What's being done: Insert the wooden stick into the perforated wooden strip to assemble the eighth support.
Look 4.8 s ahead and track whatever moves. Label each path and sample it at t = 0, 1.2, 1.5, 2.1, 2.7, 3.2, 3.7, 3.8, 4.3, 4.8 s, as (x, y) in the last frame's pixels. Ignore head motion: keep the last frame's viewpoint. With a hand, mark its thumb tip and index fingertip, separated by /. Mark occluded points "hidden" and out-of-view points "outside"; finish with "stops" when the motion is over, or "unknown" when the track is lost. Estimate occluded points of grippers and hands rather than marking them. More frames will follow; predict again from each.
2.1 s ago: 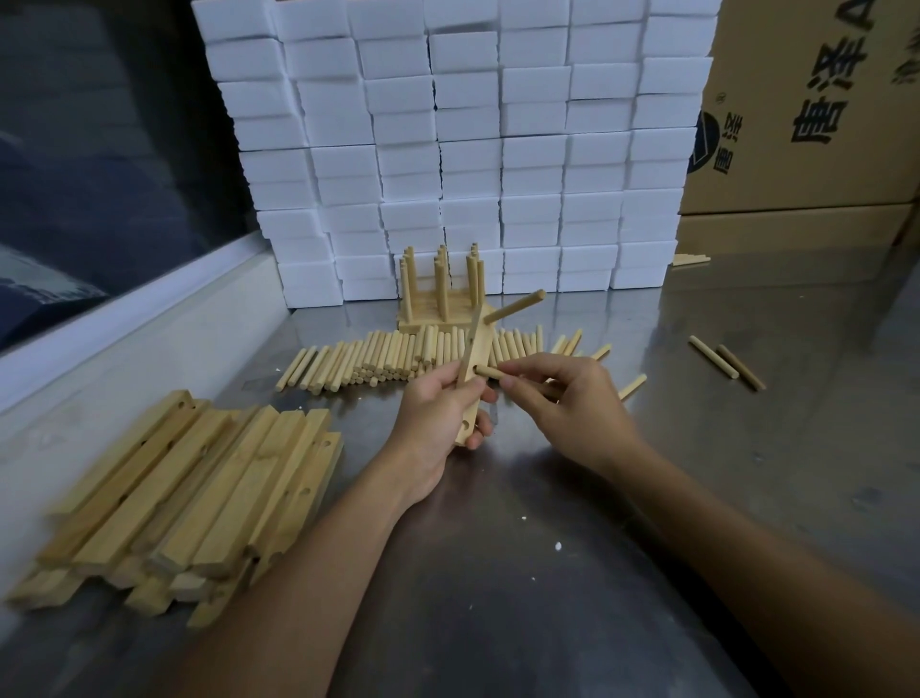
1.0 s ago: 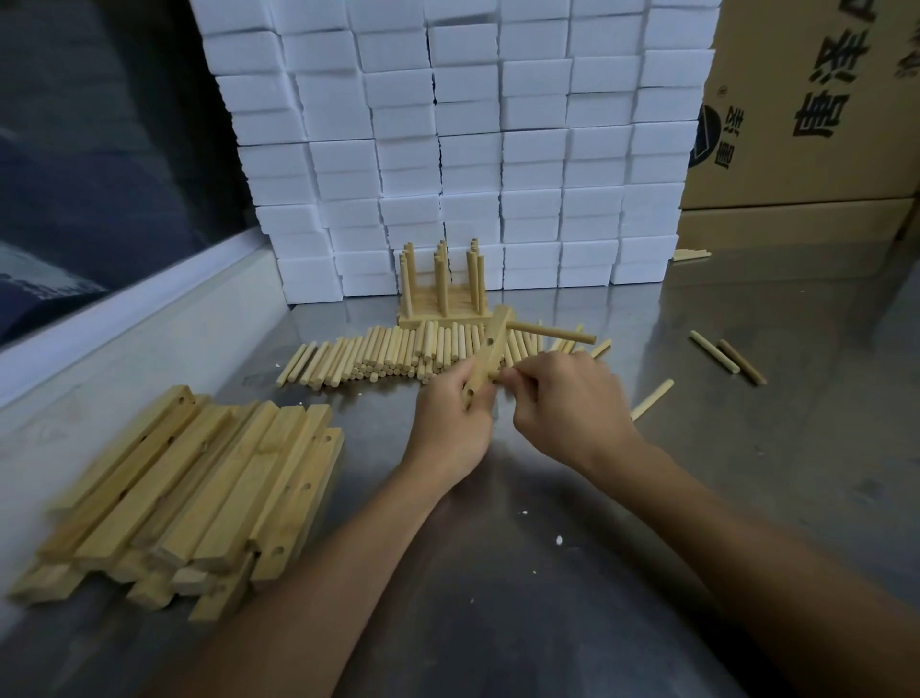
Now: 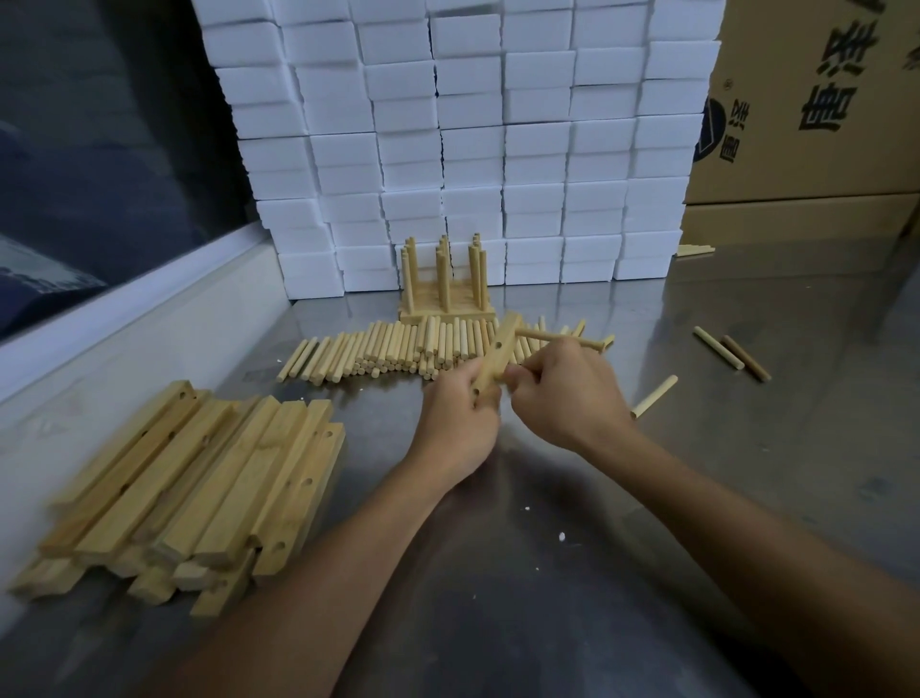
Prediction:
perforated wooden strip: (493, 364) (452, 376) (438, 375) (422, 382) (420, 383) (419, 383) (427, 385) (427, 386) (431, 387) (435, 389)
round wooden stick: (561, 338) (480, 296) (448, 293) (412, 304) (410, 297) (406, 299) (411, 301) (410, 301) (414, 302) (423, 301)
round wooden stick: hidden (478, 333) (447, 325) (420, 335) (419, 330) (417, 329) (423, 330) (421, 330) (426, 331) (433, 332)
round wooden stick: (654, 396) (654, 396) (654, 396) (604, 357) (546, 342) (526, 336) (518, 338) (511, 343) (447, 374) (451, 377)
left hand: (498, 379)/(517, 375) (461, 373)/(470, 372) (449, 371)/(456, 366) (438, 385)/(444, 361) (421, 358)/(440, 359) (416, 356)/(435, 361) (421, 358)/(441, 365) (419, 357)/(441, 364) (421, 354)/(449, 363) (420, 353)/(458, 364)
right hand: (512, 363)/(522, 402) (614, 287)/(623, 332) (662, 378)/(626, 376) (601, 362)/(586, 355) (543, 343)/(528, 357) (528, 345)/(510, 350) (518, 357)/(513, 338) (509, 342)/(502, 342) (486, 345)/(463, 374) (468, 359)/(462, 383)

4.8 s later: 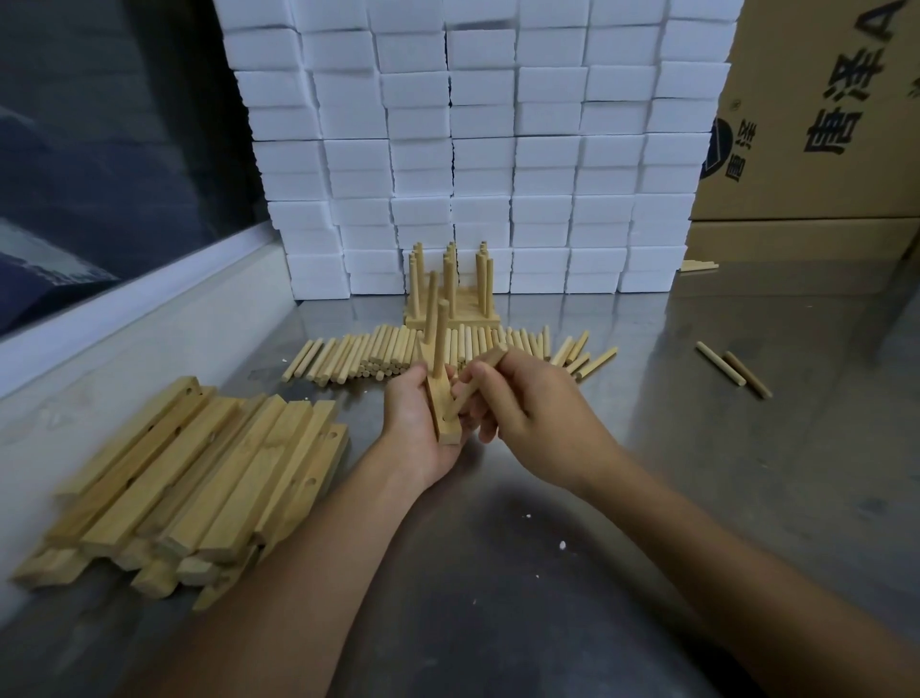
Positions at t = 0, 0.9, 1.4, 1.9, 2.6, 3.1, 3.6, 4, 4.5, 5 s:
perforated wooden strip: (440, 394) (441, 396) (444, 397) (443, 397) (441, 395) (434, 379) (467, 369) (489, 361) (562, 325) (548, 305)
round wooden stick: (431, 307) (436, 307) (442, 310) (436, 308) (432, 310) (418, 306) (433, 308) (460, 299) (535, 270) (516, 273)
round wooden stick: (440, 338) (445, 339) (452, 339) (448, 342) (444, 339) (448, 331) (482, 318) (513, 311) (578, 281) (550, 273)
round wooden stick: (476, 384) (463, 373) (462, 368) (463, 371) (465, 364) (487, 360) (534, 328) (565, 321) (624, 292) (586, 271)
left hand: (426, 358)/(463, 370) (431, 360)/(478, 369) (437, 366)/(479, 377) (428, 363)/(479, 373) (423, 361)/(474, 375) (421, 352)/(462, 368) (458, 363)/(460, 349) (472, 365)/(454, 353) (470, 386)/(464, 388) (479, 372)/(461, 397)
right hand: (475, 366)/(468, 389) (446, 373)/(460, 387) (444, 362)/(471, 391) (450, 366)/(471, 391) (448, 370)/(462, 401) (461, 406)/(471, 405) (528, 369)/(522, 372) (556, 365)/(551, 371) (609, 332)/(603, 337) (589, 302)/(587, 307)

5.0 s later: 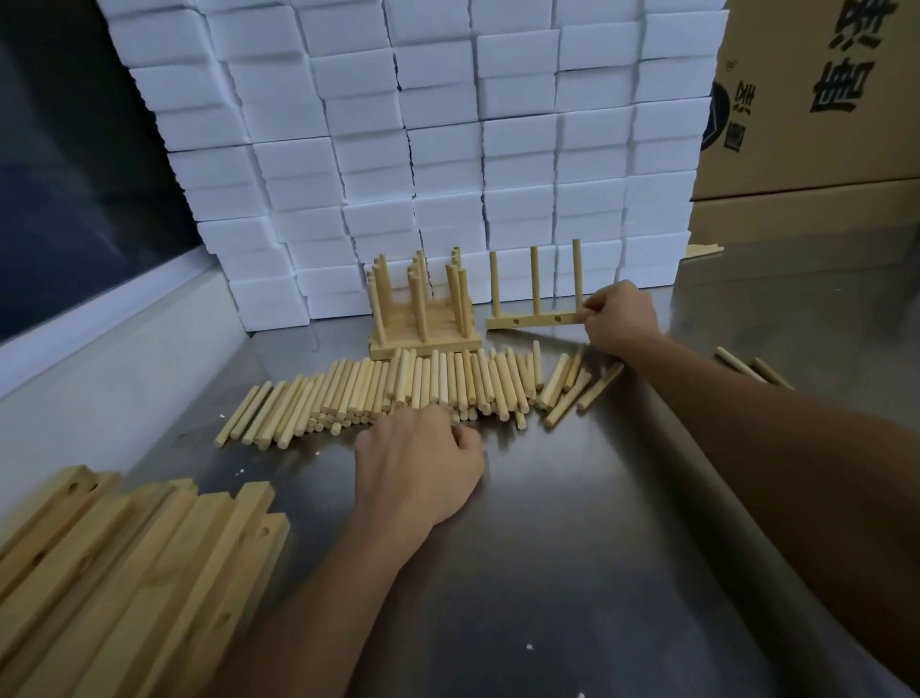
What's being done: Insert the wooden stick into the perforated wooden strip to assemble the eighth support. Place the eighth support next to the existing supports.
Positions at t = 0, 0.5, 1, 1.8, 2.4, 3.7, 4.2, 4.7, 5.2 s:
perforated wooden strip: (536, 319) (516, 305) stops
round wooden stick: (535, 281) (521, 270) stops
round wooden stick: (578, 275) (558, 268) stops
perforated wooden strip: (216, 576) (216, 576) (216, 576) (216, 576) (216, 576) (306, 572) (409, 499) (417, 473) (403, 467)
perforated wooden strip: hidden hidden hidden hidden hidden hidden (287, 648) (240, 589) (240, 589)
perforated wooden strip: hidden hidden hidden hidden hidden hidden (207, 642) (174, 670) (174, 670)
left hand: (457, 414)/(436, 451) (457, 409)/(438, 448) (456, 408)/(437, 446) (451, 410)/(438, 448) (422, 455)/(396, 461) (353, 482)/(355, 461) (454, 408)/(431, 392) (412, 388)/(428, 402) (410, 418)/(426, 403)
right hand: (583, 308)/(582, 313) (564, 304)/(565, 305) (559, 302)/(556, 299) (550, 289)/(555, 283) (590, 379)/(579, 388) (600, 387)/(585, 387) (597, 387)/(583, 388) (591, 385)/(578, 388) (559, 414)/(552, 387)

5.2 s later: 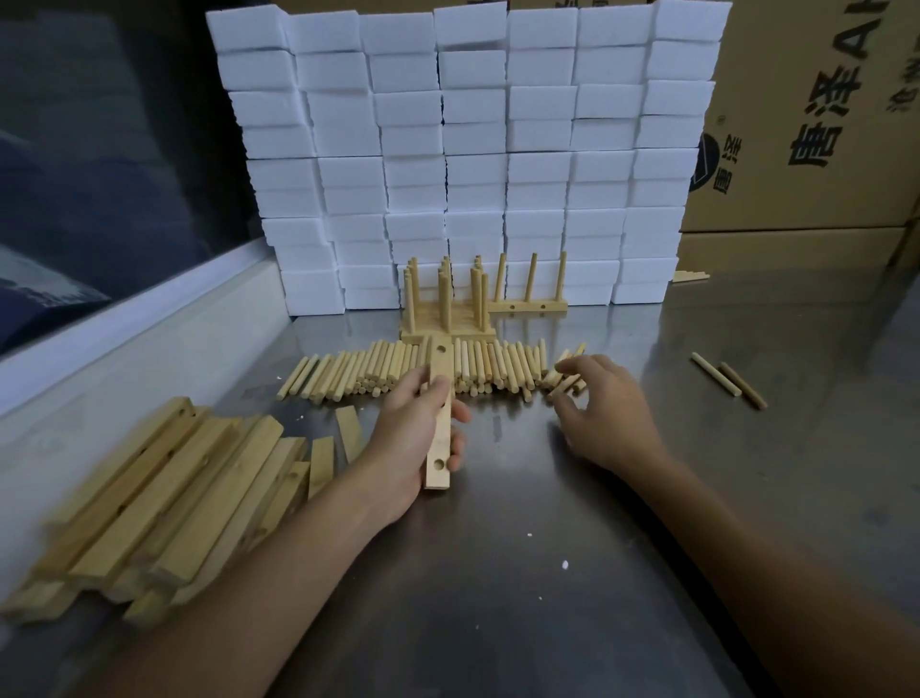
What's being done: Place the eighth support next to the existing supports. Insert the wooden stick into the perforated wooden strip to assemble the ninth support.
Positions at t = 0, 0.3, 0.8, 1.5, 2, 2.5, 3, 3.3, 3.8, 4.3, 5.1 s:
perforated wooden strip: (440, 412) (457, 420) (451, 416) (451, 420) (452, 421) (453, 422) (468, 420) stops
round wooden stick: hidden (558, 384) (571, 385) (589, 388) (587, 361) (599, 384) (557, 367) (533, 366) (531, 373) (536, 380) (542, 382)
round wooden stick: hidden hidden hidden (693, 406) (737, 423) stops
round wooden stick: hidden hidden hidden hidden hidden (664, 379) (716, 400) stops
round wooden stick: hidden hidden hidden hidden hidden hidden (687, 402) (710, 408) stops
left hand: (444, 379)/(456, 370) (461, 392)/(477, 388) (456, 388)/(475, 389) (457, 389)/(475, 395) (457, 390)/(476, 394) (460, 390)/(477, 393) (482, 392)/(494, 411) (487, 395)/(498, 410) (487, 396)/(504, 376) (494, 408)/(493, 411) (486, 403)/(494, 413)
right hand: (559, 390)/(554, 370) (550, 395)/(543, 384) (568, 387)/(583, 405) (601, 401)/(604, 400) (588, 366)/(581, 378) (568, 355)/(598, 409) (536, 357)/(548, 388) (529, 367)/(529, 376) (527, 374)/(534, 379) (534, 378)/(554, 405) (517, 369)/(519, 375)

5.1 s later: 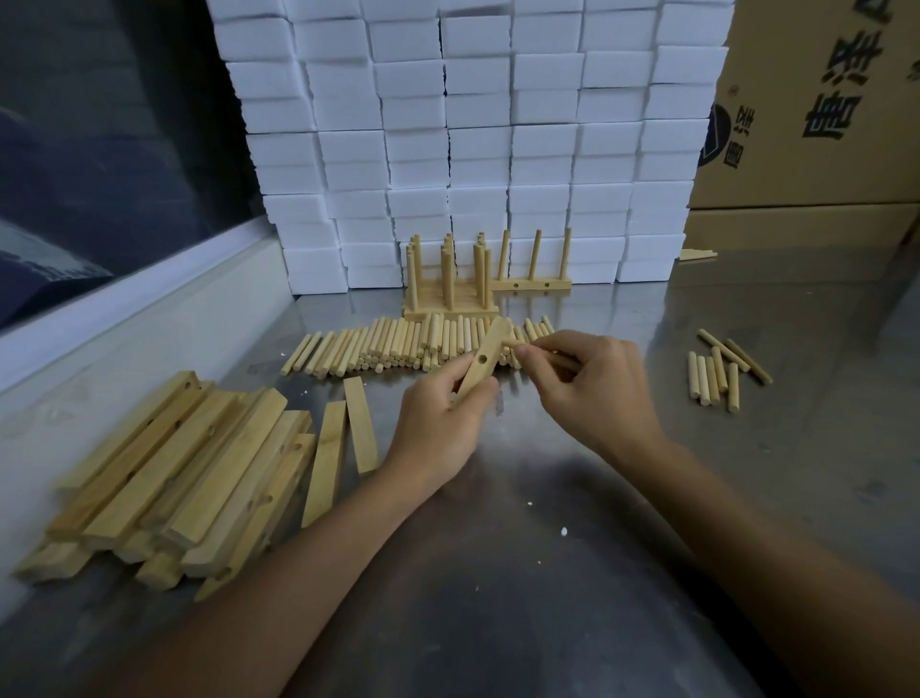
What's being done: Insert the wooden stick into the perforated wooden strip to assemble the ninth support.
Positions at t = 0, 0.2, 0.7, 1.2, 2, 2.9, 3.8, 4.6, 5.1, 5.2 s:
perforated wooden strip: (471, 386) (461, 384) (450, 385) (449, 389) (451, 387) (448, 381) (457, 365) (499, 383) (504, 391) (500, 390)
round wooden stick: (545, 355) (519, 335) (451, 294) (450, 297) (456, 297) (449, 289) (460, 282) (525, 297) (543, 300) (536, 300)
round wooden stick: hidden hidden hidden hidden (644, 365) (569, 346) (592, 353) (547, 336) (529, 333) (527, 336)
round wooden stick: (693, 376) (693, 376) hidden hidden (573, 381) (649, 401) stops
round wooden stick: (712, 380) (712, 380) hidden hidden hidden hidden hidden (675, 386) (688, 390) (688, 390)
left hand: (488, 376)/(497, 386) (470, 366)/(479, 377) (455, 355)/(471, 360) (450, 353)/(471, 361) (454, 353)/(474, 360) (443, 346)/(468, 356) (469, 373)/(478, 365) (506, 386)/(528, 389) (513, 395)/(530, 391) (512, 394)/(527, 390)
right hand: (520, 342)/(522, 348) (563, 313)/(548, 342) (627, 337)/(618, 376) (631, 372)/(654, 358) (580, 381)/(571, 370) (556, 340)/(555, 351) (579, 347)/(571, 330) (528, 339)/(524, 349) (514, 340)/(519, 354) (508, 342)/(516, 356)

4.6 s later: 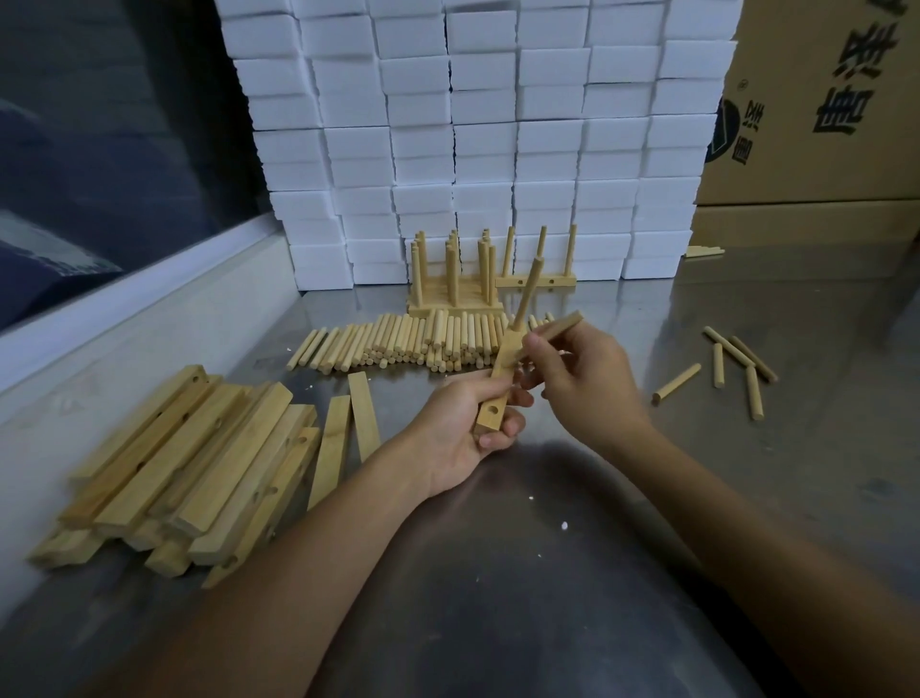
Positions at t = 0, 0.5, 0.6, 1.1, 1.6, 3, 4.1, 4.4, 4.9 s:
perforated wooden strip: (502, 379) (507, 386) (503, 386) (506, 387) (495, 379) (476, 380) (468, 380) stops
round wooden stick: (528, 294) (546, 296) (539, 297) (554, 295) (523, 290) (493, 288) (470, 289) stops
round wooden stick: (549, 332) (532, 329) (529, 332) (537, 329) (512, 328) (487, 323) (470, 323) stops
round wooden stick: (651, 397) (651, 397) (651, 397) (651, 397) (651, 397) (587, 352) (573, 352) (548, 351) (513, 370)
left hand: (509, 381)/(531, 385) (515, 391)/(532, 387) (514, 390)/(529, 386) (517, 394)/(531, 392) (504, 379)/(519, 378) (467, 367)/(501, 374) (464, 368)/(492, 365) (461, 367)/(491, 365) (456, 365)/(498, 367)
right hand: (531, 335)/(527, 345) (516, 336)/(521, 350) (511, 338)/(518, 352) (514, 334)/(531, 356) (527, 337)/(525, 359) (572, 348)/(570, 339) (532, 350)/(520, 350) (507, 352)/(502, 361) (482, 378)/(474, 391)

